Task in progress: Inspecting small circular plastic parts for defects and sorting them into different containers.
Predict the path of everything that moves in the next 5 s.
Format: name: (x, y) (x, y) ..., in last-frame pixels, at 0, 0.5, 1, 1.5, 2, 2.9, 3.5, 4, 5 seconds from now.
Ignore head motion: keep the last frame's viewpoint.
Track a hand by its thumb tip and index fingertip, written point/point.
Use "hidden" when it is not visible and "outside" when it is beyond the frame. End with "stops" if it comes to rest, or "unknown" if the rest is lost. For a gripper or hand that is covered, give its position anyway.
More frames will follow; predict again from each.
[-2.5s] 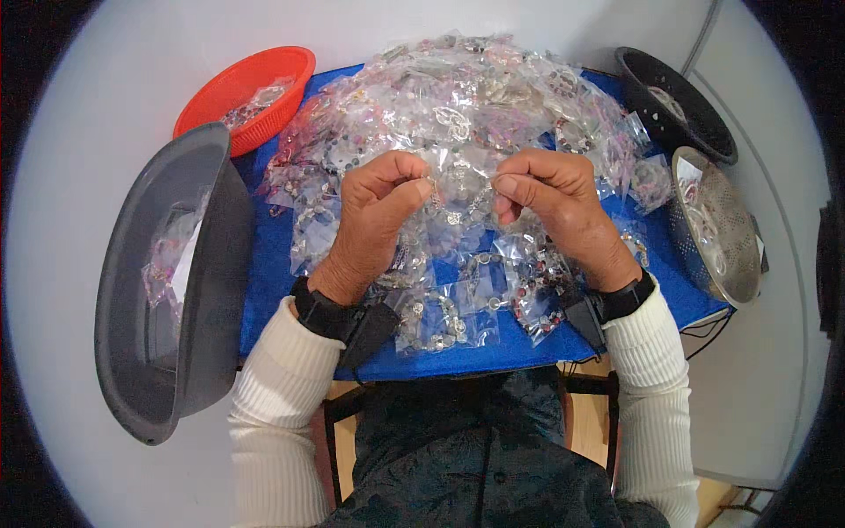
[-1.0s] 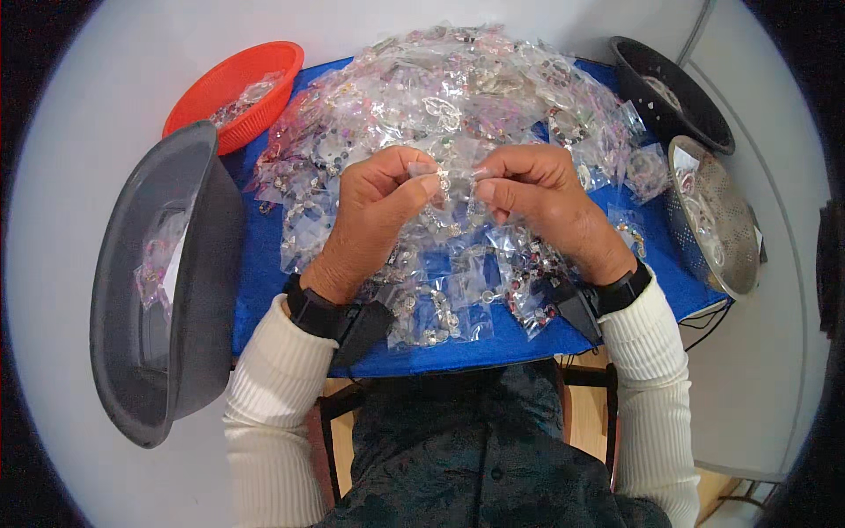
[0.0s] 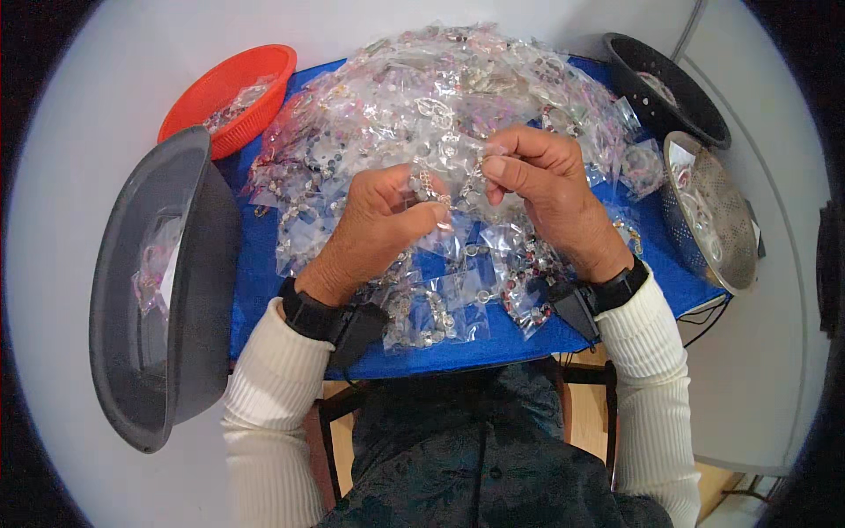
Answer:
silver bracelet in clear bag: (449, 185) (448, 178) (449, 176) (449, 171) (456, 163) (439, 154) (450, 152) stops
left hand: (442, 212)/(450, 196) (433, 201)/(447, 200) (443, 209)/(448, 200) (438, 197)/(448, 203) (435, 189)/(451, 185) (391, 155)/(404, 146) (402, 164)/(412, 154) (403, 168)/(413, 155) (405, 169)/(419, 143)
right hand: (491, 166)/(482, 166) (490, 161)/(484, 169) (492, 159)/(483, 164) (489, 160)/(476, 163) (500, 153)/(489, 156) (489, 169)/(483, 179) (499, 155)/(489, 155) (498, 157)/(490, 160) (499, 159)/(479, 131)

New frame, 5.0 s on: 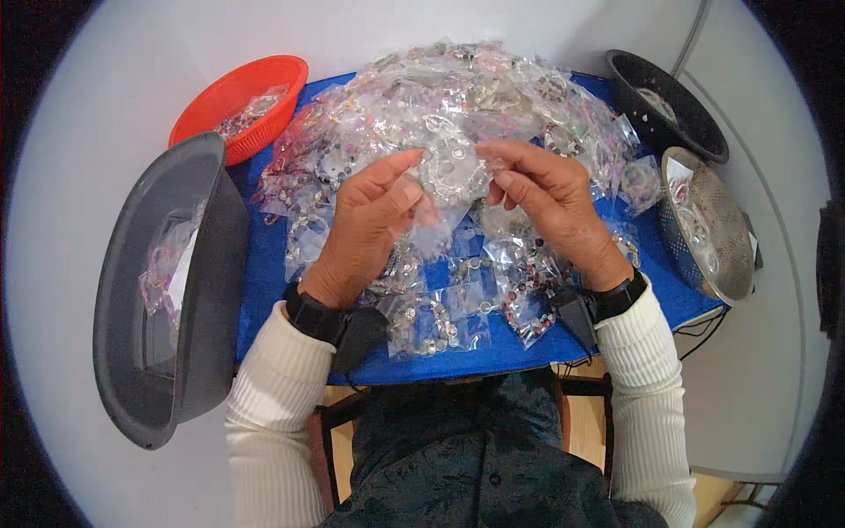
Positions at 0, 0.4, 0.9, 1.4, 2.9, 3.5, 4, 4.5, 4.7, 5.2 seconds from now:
silver bracelet in clear bag: (453, 172) (460, 177) (467, 190) (464, 207) (468, 189) (465, 204) (466, 201) (463, 201) (463, 201) (470, 206)
left hand: (412, 184)/(426, 159) (416, 186)/(441, 171) (441, 203)/(451, 204) (430, 200)/(442, 227) (444, 214)/(449, 212) (431, 200)/(440, 196) (428, 194)/(436, 192) (429, 197)/(435, 198) (430, 197)/(434, 200) (437, 204)/(439, 208)
right hand: (501, 176)/(483, 149) (508, 170)/(494, 167) (505, 170)/(501, 186) (493, 180)/(492, 206) (511, 171)/(504, 185) (501, 185)/(501, 199) (500, 188)/(502, 201) (500, 180)/(503, 197) (494, 185)/(494, 196) (497, 186)/(502, 199)

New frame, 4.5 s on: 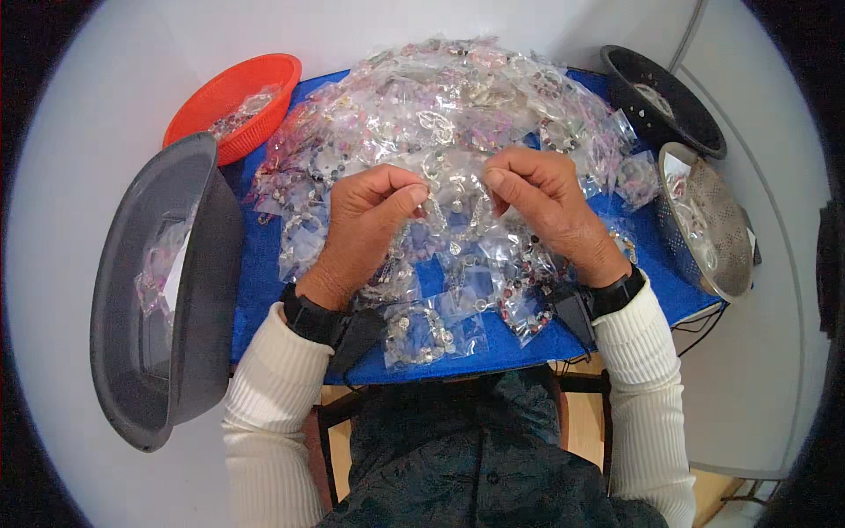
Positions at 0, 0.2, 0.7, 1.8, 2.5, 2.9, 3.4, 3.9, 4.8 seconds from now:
silver bracelet in clear bag: (457, 198) (457, 198) (464, 203) (436, 183) (438, 195) (435, 209) (436, 205) (439, 210) (452, 185)
left hand: (422, 194)/(429, 195) (423, 194)/(428, 197) (430, 201)/(433, 205) (389, 168)/(399, 169) (396, 176)/(422, 158) (417, 185)/(428, 165) (413, 184)/(428, 152) (408, 182)/(430, 155) (431, 196)/(442, 191)
right hand: (494, 176)/(498, 193) (488, 181)/(489, 192) (491, 183)/(497, 195) (478, 201)/(484, 215) (477, 206)/(483, 222) (471, 229)/(456, 174) (472, 229)/(455, 178) (469, 258)/(447, 185) (479, 203)/(473, 194)

